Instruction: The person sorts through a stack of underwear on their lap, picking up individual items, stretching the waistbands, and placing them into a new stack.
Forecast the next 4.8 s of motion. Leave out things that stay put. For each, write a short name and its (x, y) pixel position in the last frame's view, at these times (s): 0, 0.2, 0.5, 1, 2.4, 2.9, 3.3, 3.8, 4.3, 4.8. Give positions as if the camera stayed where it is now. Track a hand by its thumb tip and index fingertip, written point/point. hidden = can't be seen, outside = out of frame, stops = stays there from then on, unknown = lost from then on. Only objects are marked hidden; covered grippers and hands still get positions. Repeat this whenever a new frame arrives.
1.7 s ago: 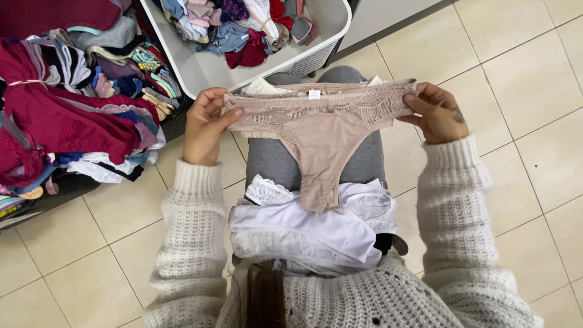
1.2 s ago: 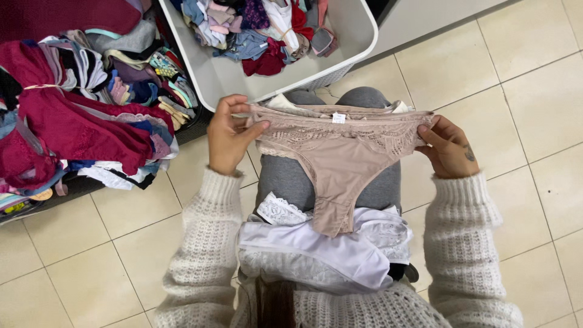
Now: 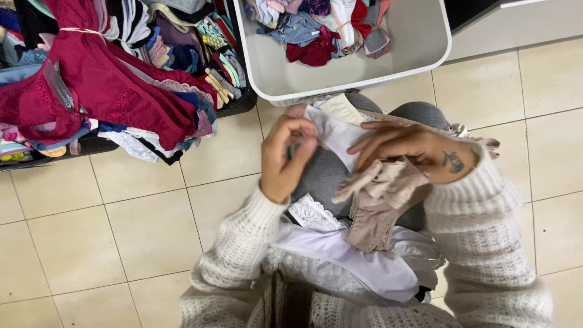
bunch of beige lace-trimmed underwear: (384, 196) (401, 201) (417, 204) (410, 209) (413, 200) (415, 197) (421, 209) (378, 223) stops
beige patterned underwear: hidden hidden hidden hidden (392, 121) (360, 140) (364, 145) (399, 173) (401, 173) (405, 173)
plain white underwear: (335, 135) (351, 146) (357, 146) (390, 185) (403, 171) (413, 175) (423, 182) (443, 199) (454, 205) (455, 205)
cream underwear: (342, 108) (342, 108) (342, 108) (356, 137) (380, 166) (374, 184) (372, 193) hidden hidden hidden
left hand: (324, 158)/(318, 132) (318, 131)/(306, 115) (319, 129)/(305, 134) (326, 118)/(326, 115) (347, 122)/(328, 108) (349, 122)/(340, 97) (332, 130)/(319, 114) (321, 122)/(311, 107) (322, 119)/(308, 108) (320, 119)/(319, 107)
right hand: (388, 201)/(364, 178) (431, 213)/(396, 193) (454, 216)/(424, 202) (428, 226)/(404, 194) (429, 197)/(417, 176) (440, 206)/(423, 171) (453, 209)/(441, 182) (462, 213)/(455, 203) (476, 203)/(469, 208) (472, 212)/(462, 208)

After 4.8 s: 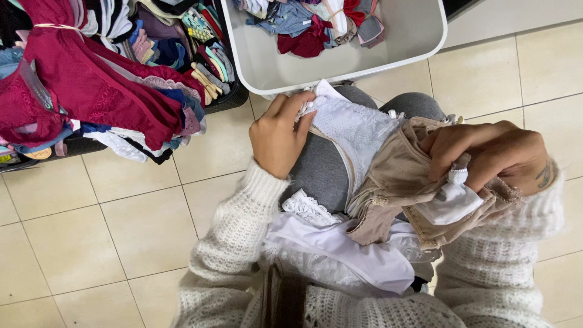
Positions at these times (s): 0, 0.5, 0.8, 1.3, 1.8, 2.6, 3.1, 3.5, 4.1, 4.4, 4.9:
bunch of beige lace-trimmed underwear: (375, 221) (374, 220) (374, 221) (375, 221) (374, 221) (378, 214) (453, 236) (541, 300) (374, 156) (486, 175) (486, 175)
beige floral lace underwear: hidden (328, 116) (328, 116) (328, 116) (314, 129) (353, 155) (376, 144) (331, 182) (179, 230) outside (489, 197)
beige patterned underwear: (401, 169) (404, 168) (400, 168) (401, 168) (400, 167) (371, 185) (443, 214) (522, 271) hidden hidden hidden
plain white underwear: (453, 202) (451, 203) (457, 205) (455, 202) (451, 196) (401, 182) (534, 233) hidden hidden hidden hidden
white lace underwear: (355, 129) (370, 146) (368, 148) (356, 131) (355, 131) (380, 141) (434, 175) (516, 218) hidden hidden hidden
left hand: (313, 114)/(312, 101) (361, 165)/(358, 168) (351, 156)/(343, 146) (312, 110)/(298, 84) (304, 117)/(298, 118) (370, 172)/(345, 163) (346, 126)/(352, 114) (270, 176)/(269, 153) (156, 266)/(136, 198) (370, 296)/(383, 254) (368, 173)/(361, 166)
right hand: (471, 210)/(460, 205) (471, 201)/(465, 203) (484, 206)/(468, 203) (485, 204)/(472, 198) (469, 211)/(458, 197) (432, 198)/(413, 167) (502, 252)/(533, 224) (526, 217)/(516, 208) (335, 105)/(324, 68) (466, 292)/(409, 180) (558, 246)/(579, 217)

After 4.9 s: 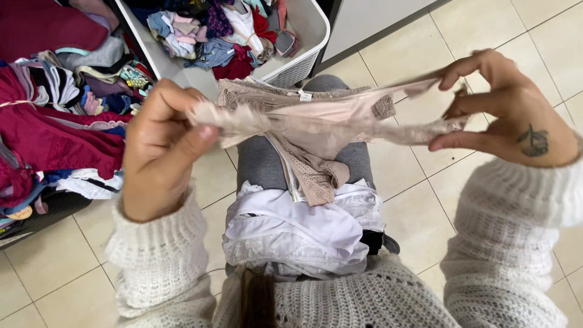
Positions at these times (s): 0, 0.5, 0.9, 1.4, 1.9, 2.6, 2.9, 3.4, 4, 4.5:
bunch of beige lace-trimmed underwear: (296, 150) (296, 150) (296, 150) (296, 150) (304, 130) (306, 189) stops
beige floral lace underwear: (323, 126) (248, 160) (248, 177) (336, 151) (506, 212) (397, 218) (420, 200) (332, 230) (305, 140) (307, 138)
left hand: (214, 129)/(204, 124) (205, 142)/(207, 133) (204, 148)/(197, 137) (180, 158)/(161, 150) (326, 184)/(339, 178) (340, 243)/(344, 177) (323, 238)/(317, 216) (207, 230)/(195, 207) (241, 119)/(221, 102) (234, 115)/(223, 116)
right hand: (438, 159)/(446, 131) (398, 187)/(393, 158) (300, 150)/(296, 143) (501, 129)/(518, 125) (529, 229)/(528, 220) (486, 232)/(489, 206) (510, 212)/(489, 174) (487, 201)/(501, 189) (375, 110)/(380, 109) (341, 98)/(352, 87)

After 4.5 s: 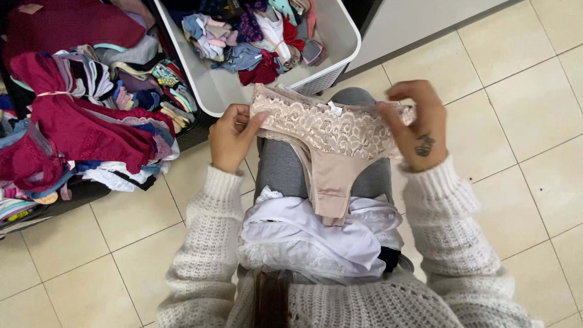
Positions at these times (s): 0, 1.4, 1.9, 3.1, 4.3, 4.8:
bunch of beige lace-trimmed underwear: (290, 97) (306, 137) (310, 124) (346, 118) (319, 132) (317, 136)
beige floral lace underwear: (335, 146) (315, 154) (321, 150) (330, 155) (327, 149) (324, 149)
plain white underwear: hidden hidden hidden (287, 128) (271, 109) (280, 98)
cream underwear: hidden hidden hidden (248, 93) (248, 93) (268, 108)
left hand: (263, 117)/(251, 117) (266, 100)/(266, 104) (271, 108)/(260, 111) (264, 99)/(264, 97) (265, 109)/(262, 102) (257, 88)/(271, 91)
right hand: (373, 109)/(385, 99) (285, 113)/(277, 86) (296, 103)/(293, 95) (351, 82)/(332, 78) (305, 102)/(300, 89) (301, 106)/(298, 95)

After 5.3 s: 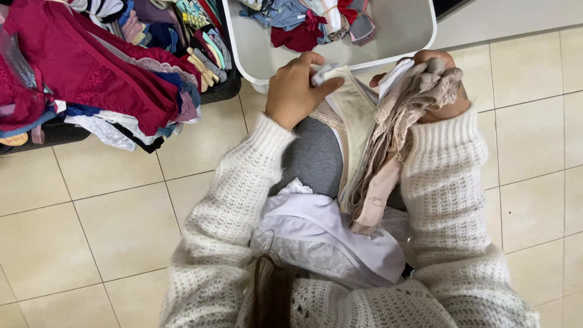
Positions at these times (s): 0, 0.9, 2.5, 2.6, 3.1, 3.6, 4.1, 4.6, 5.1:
bunch of beige lace-trimmed underwear: (392, 123) (408, 142) (323, 142) (330, 141) (378, 134) (447, 125) stops
beige floral lace underwear: (396, 150) (404, 164) (353, 130) (361, 118) (361, 118) (373, 128) (351, 63) stops
beige patterned underwear: (326, 118) (347, 118) (191, 161) (266, 184) (392, 145) (576, 250) (448, 196) (391, 279) (369, 139)
plain white underwear: (394, 77) (433, 87) hidden hidden hidden hidden hidden hidden hidden
cream underwear: (355, 114) (383, 146) hidden hidden hidden hidden hidden hidden hidden
left hand: (346, 82)/(325, 63) (319, 86)/(303, 77) (147, 203)/(121, 133) (209, 210)/(186, 160) outside/(465, 111) (368, 212)/(392, 183) (383, 251)/(401, 211) (308, 272)/(313, 254) (325, 79)/(332, 49)
right hand: (411, 41)/(423, 58) (469, 99)/(447, 80) (317, 77)/(321, 49) (364, 54)/(355, 23) (464, 209)/(469, 192) (582, 263)/outside (528, 293)/(522, 255) outside/(538, 313) (452, 149)/(464, 133)

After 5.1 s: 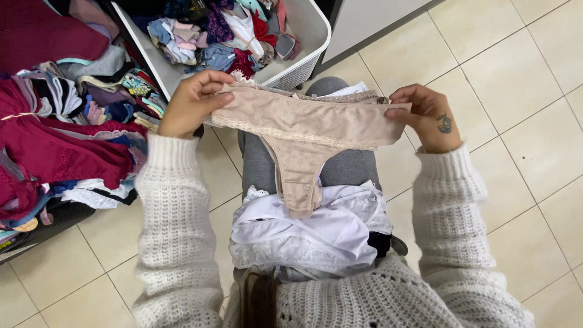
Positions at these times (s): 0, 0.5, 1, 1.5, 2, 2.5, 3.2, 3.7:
bunch of beige lace-trimmed underwear: (355, 97) hidden hidden hidden (280, 90) (293, 106) (299, 111) (318, 120)
beige floral lace underwear: (240, 79) (240, 79) (240, 79) (249, 81) (268, 76) (271, 89) (283, 101) (299, 106)
beige patterned underwear: (305, 135) (308, 134) (292, 130) (290, 130) (289, 137) (289, 140) (299, 139) (322, 134)
cream underwear: hidden hidden hidden hidden hidden (269, 115) (271, 116) (288, 138)
left hand: (240, 100)/(237, 75) (289, 129)/(284, 109) (237, 111)/(223, 103) (201, 109)/(219, 106) (251, 108)/(236, 101) (234, 93)/(237, 97) (261, 92)/(238, 64) (243, 103)/(237, 128)
right hand: (383, 118)/(389, 100) (355, 121)/(372, 92) (297, 150)/(299, 102) (261, 115)/(256, 102) (283, 96)/(279, 95) (296, 96)/(289, 96) (300, 96)/(306, 98) (326, 85)/(325, 95)

